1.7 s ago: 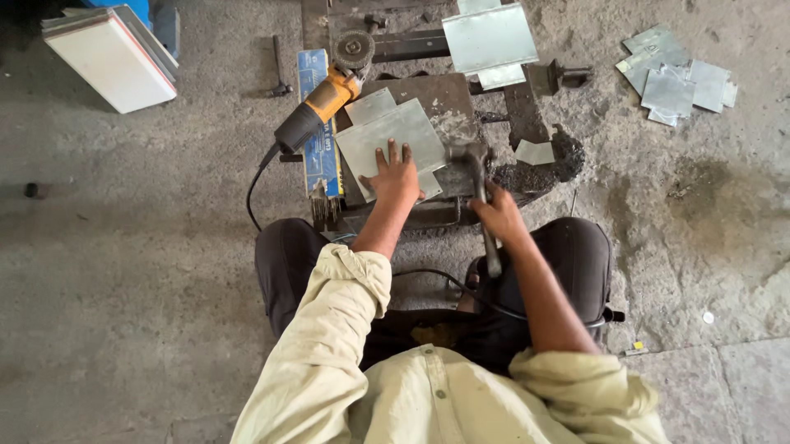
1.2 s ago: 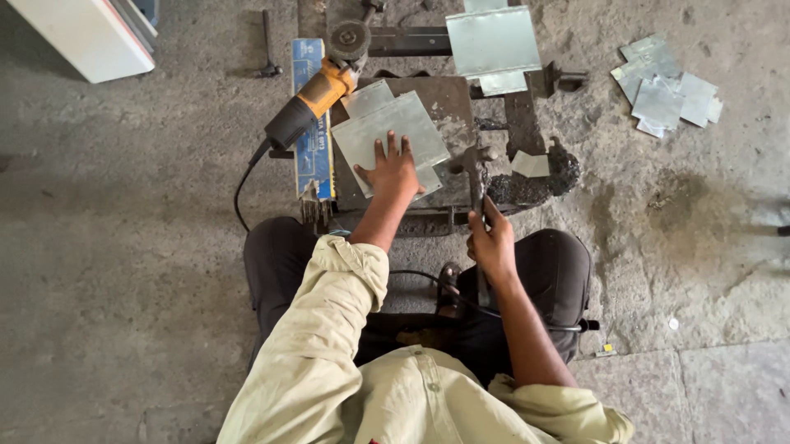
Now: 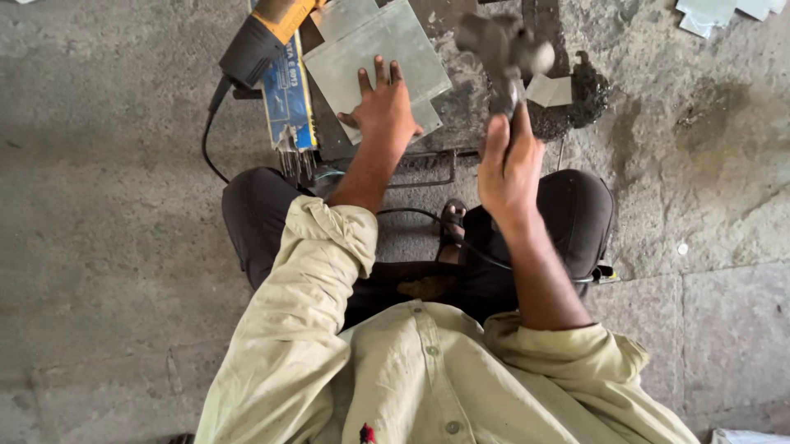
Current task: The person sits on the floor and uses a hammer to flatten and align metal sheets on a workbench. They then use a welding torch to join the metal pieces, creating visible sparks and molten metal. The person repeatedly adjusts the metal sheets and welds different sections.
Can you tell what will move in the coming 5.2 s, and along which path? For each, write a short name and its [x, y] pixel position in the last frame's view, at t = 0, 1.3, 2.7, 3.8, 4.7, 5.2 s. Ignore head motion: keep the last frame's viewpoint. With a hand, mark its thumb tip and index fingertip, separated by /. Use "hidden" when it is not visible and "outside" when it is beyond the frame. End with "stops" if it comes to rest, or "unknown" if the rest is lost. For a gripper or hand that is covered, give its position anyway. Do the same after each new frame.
ball-peen hammer: [509, 105] [483, 114] [477, 142] [474, 134] [485, 161] [476, 143]
large metal sheet with two tabs: [377, 72] [373, 64] [375, 59] [389, 72] [415, 50] [389, 49]
left hand: [425, 136]/[392, 60] [423, 135]/[388, 61] [419, 125]/[389, 56] [382, 121]/[359, 47] [413, 85]/outside [378, 83]/[337, 21]
right hand: [500, 124]/[491, 116] [476, 121]/[481, 132] [470, 149]/[479, 157] [468, 136]/[479, 147] [477, 165]/[486, 176] [475, 154]/[472, 169]

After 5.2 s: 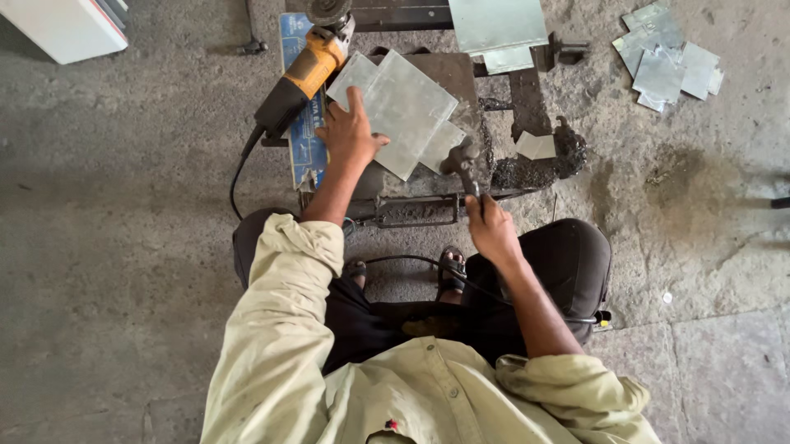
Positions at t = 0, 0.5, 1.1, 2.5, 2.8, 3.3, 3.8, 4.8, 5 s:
ball-peen hammer: [474, 192] [476, 188] [451, 183] [447, 194] [448, 199] [473, 219] [481, 225] [468, 224] [466, 228]
large metal sheet with two tabs: [397, 113] [400, 109] [400, 111] [402, 114] [403, 113] [409, 124] [408, 147] [430, 113] [431, 112]
left hand: [387, 141]/[354, 91] [391, 137]/[358, 89] [391, 138]/[358, 91] [394, 139]/[364, 94] [395, 137]/[365, 91] [399, 144]/[368, 106] [374, 170]/[356, 116] [403, 155]/[373, 107] [405, 155]/[378, 110]
right hand: [473, 201]/[471, 215] [471, 198]/[471, 209] [447, 190]/[450, 199] [448, 201]/[457, 211] [446, 205]/[453, 217] [466, 226]/[472, 235] [473, 232]/[483, 231] [461, 216]/[474, 195] [457, 221]/[474, 189]

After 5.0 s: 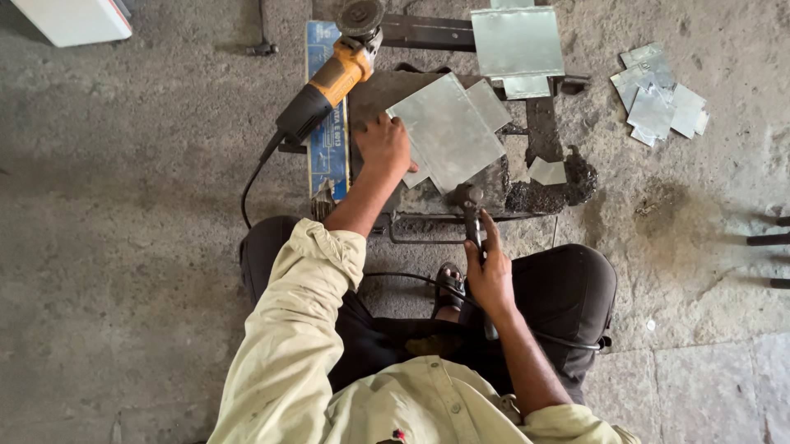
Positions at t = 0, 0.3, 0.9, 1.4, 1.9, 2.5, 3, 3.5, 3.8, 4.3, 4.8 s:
ball-peen hammer: [478, 252] [475, 250] [459, 209] [479, 193] [467, 214] [472, 224] [494, 210] [487, 215] [484, 207] [461, 206] [455, 219]
left hand: [416, 172]/[392, 125] [409, 181]/[393, 128] [406, 180]/[390, 130] [399, 164]/[389, 130] [399, 162]/[389, 125] [409, 172]/[392, 126] [398, 145]/[391, 117] [398, 149]/[392, 118] [398, 151]/[392, 116] [411, 171]/[390, 115] [411, 166]/[392, 110]
right hand: [469, 244]/[488, 213] [467, 242]/[479, 211] [458, 214]/[458, 193] [479, 204]/[485, 186] [465, 220]/[466, 201] [469, 231]/[472, 207] [489, 214]/[496, 196] [484, 220]/[490, 204] [479, 215]/[487, 200] [458, 212]/[464, 191] [449, 222]/[456, 199]

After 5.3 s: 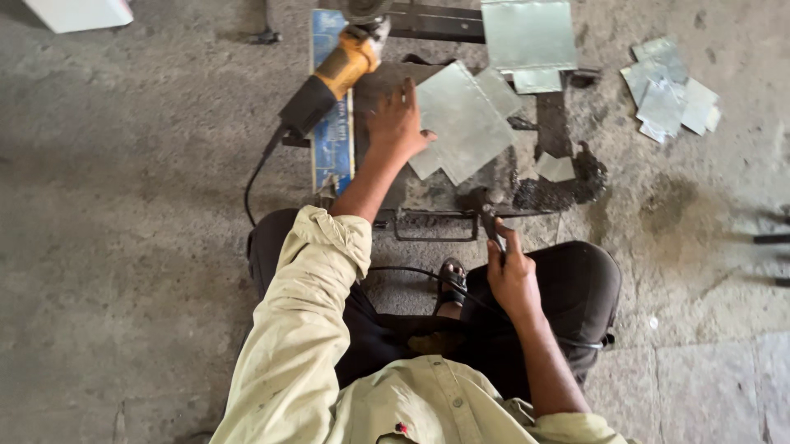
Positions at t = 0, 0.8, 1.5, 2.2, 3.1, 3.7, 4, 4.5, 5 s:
ball-peen hammer: [495, 241] [497, 249] [515, 269] [510, 270] [482, 196] [480, 208] [492, 195] [478, 182] [489, 186]
large metal sheet with two tabs: [457, 123] [443, 154] [444, 151] [439, 90] [434, 100] stops
left hand: [434, 141]/[407, 78] [416, 186]/[415, 179] [419, 214]/[454, 177] [450, 148]/[453, 122] [422, 142]/[392, 69] [421, 142]/[401, 70] stops
right hand: [490, 241]/[498, 221] [491, 250]/[499, 228] [509, 255]/[517, 234] [501, 261]/[508, 238] [478, 194]/[486, 175] [474, 208]/[484, 188] [487, 202]/[494, 178] [476, 190]/[482, 165] [485, 187]/[493, 173]

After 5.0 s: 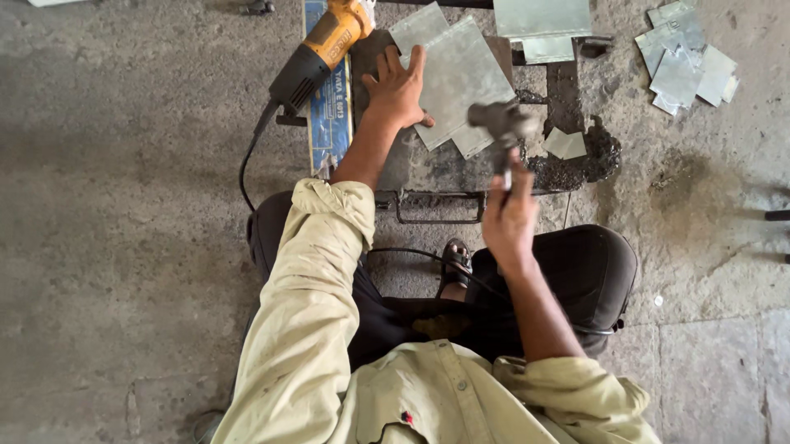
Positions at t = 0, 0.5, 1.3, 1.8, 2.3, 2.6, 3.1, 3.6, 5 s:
ball-peen hammer: [506, 173] [485, 175] [469, 180] [503, 171] [499, 187] [506, 201] [508, 197] [577, 162] [570, 143]
large metal sheet with two tabs: [451, 81] [450, 83] [452, 81] [449, 79] [449, 81] [446, 82] [435, 83] [429, 117] [433, 114]
left hand: [433, 126]/[419, 44] [432, 128]/[418, 48] [434, 124]/[419, 45] [432, 124]/[417, 48] [431, 127]/[414, 48] [430, 124]/[413, 48] [419, 127]/[400, 51] [405, 147]/[378, 99] [379, 138]/[372, 67]
right hand: [502, 174]/[510, 160] [483, 180]/[489, 157] [467, 188]/[470, 164] [498, 173]/[508, 147] [495, 194]/[501, 168] [499, 202]/[509, 177] [498, 204]/[508, 178] [555, 148]/[583, 136] [554, 165]/[576, 142]

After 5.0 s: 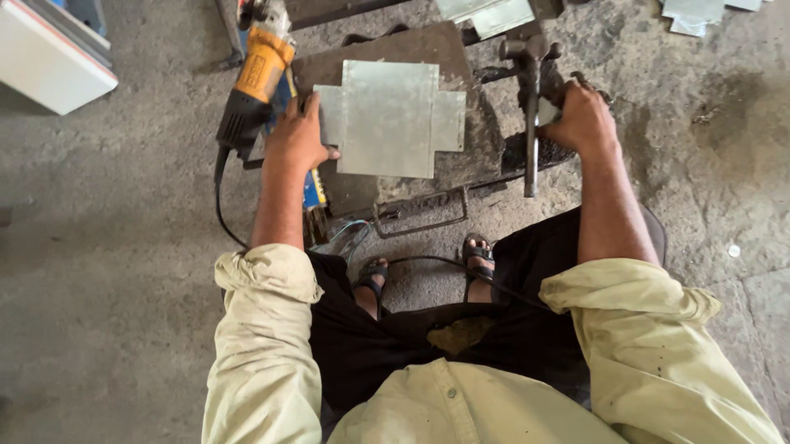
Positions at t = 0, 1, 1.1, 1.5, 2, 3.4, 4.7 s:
large metal sheet with two tabs: [388, 118] [368, 123] [361, 118] [364, 125] [360, 130] [357, 140] [353, 129]
small square metal piece: [547, 112] [481, 122] [479, 118] [448, 136] [433, 143] [424, 155] [422, 151]
left hand: [338, 157]/[312, 89] [325, 169]/[318, 100] [320, 169]/[313, 101] [317, 176]/[314, 107] [309, 187]/[294, 112] [301, 190]/[293, 122] [318, 167]/[255, 165]
right hand: [539, 135]/[561, 104] [493, 115]/[490, 106] [494, 118]/[497, 101] [456, 142]/[455, 112] [436, 162]/[447, 127] [423, 172]/[432, 131] [418, 178]/[423, 140]

